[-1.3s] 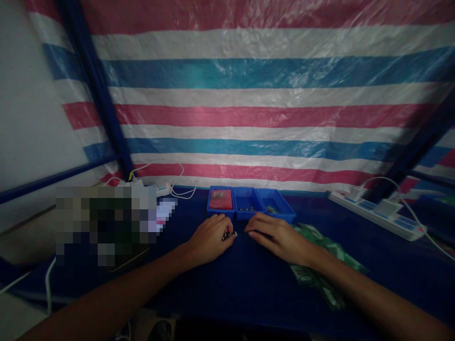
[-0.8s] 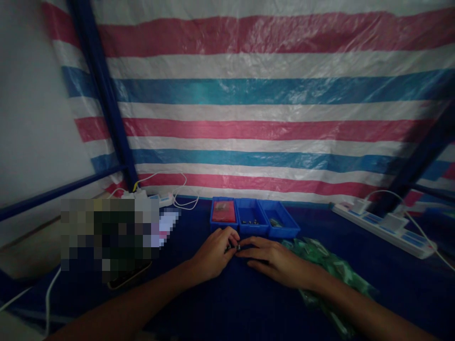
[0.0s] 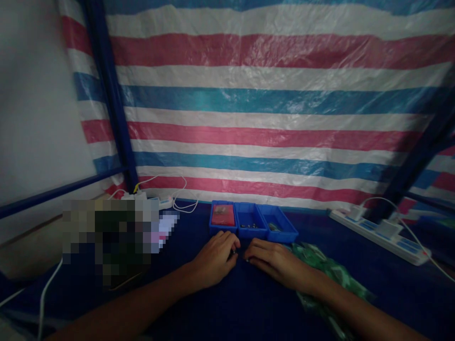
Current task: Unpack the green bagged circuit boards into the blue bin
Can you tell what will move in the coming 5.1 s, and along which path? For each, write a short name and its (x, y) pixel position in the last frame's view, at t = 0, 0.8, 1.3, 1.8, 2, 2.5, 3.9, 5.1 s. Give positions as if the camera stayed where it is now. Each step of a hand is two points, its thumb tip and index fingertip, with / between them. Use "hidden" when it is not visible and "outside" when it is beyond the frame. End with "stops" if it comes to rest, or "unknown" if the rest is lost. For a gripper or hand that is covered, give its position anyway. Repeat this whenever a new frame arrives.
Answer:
left hand: (234, 256)/(240, 250) (236, 257)/(240, 256) (237, 257)/(239, 255) (234, 253)/(234, 251) (234, 252)/(231, 252) (235, 255)/(232, 253) (239, 256)/(235, 250) (241, 256)/(237, 252)
right hand: (253, 260)/(242, 262) (260, 232)/(262, 235) (257, 237)/(254, 233) (262, 227)/(255, 221) (257, 237)/(254, 232) (257, 229)/(253, 224) (261, 235)/(257, 229) (259, 239)/(255, 231)

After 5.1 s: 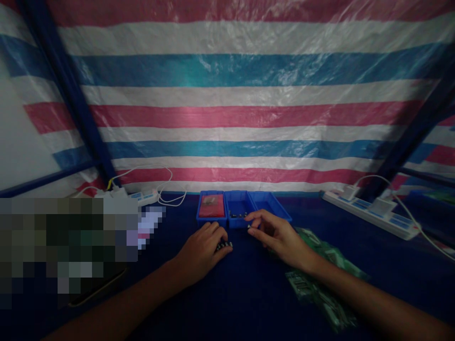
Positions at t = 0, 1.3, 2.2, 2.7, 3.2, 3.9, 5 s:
small metal screw: (249, 227) (246, 231) (246, 233) stops
left hand: (230, 249)/(227, 244) (228, 250)/(219, 242) (228, 250)/(220, 242) (217, 247)/(225, 244) (226, 249)/(224, 247) (227, 248)/(223, 247) (226, 250)/(216, 242)
right hand: (249, 230)/(245, 222) (248, 232)/(243, 228) (248, 235)/(243, 230) stops

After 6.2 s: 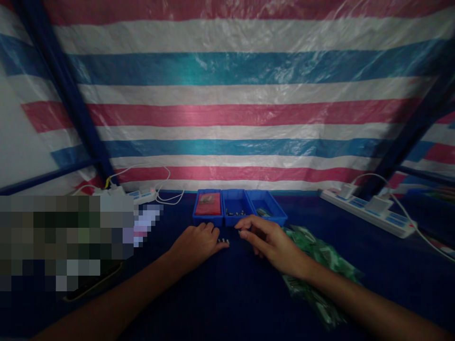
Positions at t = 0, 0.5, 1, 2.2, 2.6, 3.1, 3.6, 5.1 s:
small metal screw: (240, 231) (248, 225) (249, 224) stops
left hand: (225, 246)/(214, 238) (225, 246)/(215, 239) (223, 244)/(215, 238) (224, 246)/(217, 242) (225, 244)/(217, 239) (223, 244)/(217, 240) (226, 244)/(224, 238) (229, 251)/(208, 237)
right hand: (241, 233)/(236, 229) (247, 219)/(240, 223) (248, 217)/(241, 221) (248, 218)/(243, 220) (247, 219)/(241, 221) (248, 218)/(242, 220) (247, 221)/(242, 218) (246, 222)/(245, 219)

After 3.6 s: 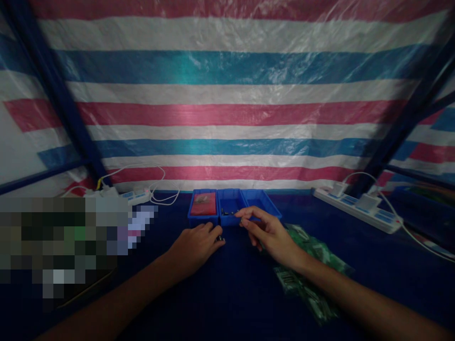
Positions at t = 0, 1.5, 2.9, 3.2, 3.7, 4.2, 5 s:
left hand: (222, 244)/(219, 238) (224, 251)/(203, 238) (218, 250)/(206, 240) (218, 249)/(206, 239) (219, 248)/(206, 239) (218, 248)/(205, 239) (220, 249)/(216, 236)

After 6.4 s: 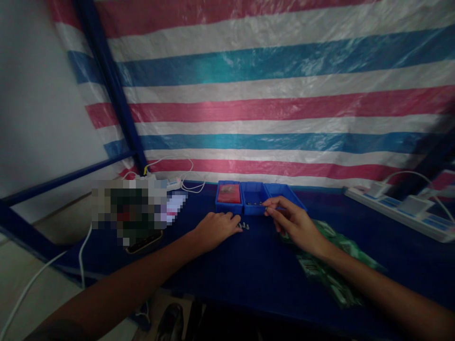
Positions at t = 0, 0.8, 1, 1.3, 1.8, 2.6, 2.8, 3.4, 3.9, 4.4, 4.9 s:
left hand: (241, 231)/(235, 224) (240, 230)/(235, 225) (240, 229)/(236, 225) (239, 228)/(236, 225) (238, 226)/(234, 224) (238, 221)/(235, 220) (239, 222)/(235, 221) (238, 226)/(234, 223) (239, 228)/(233, 222) (240, 228)/(234, 221) (244, 233)/(235, 222)

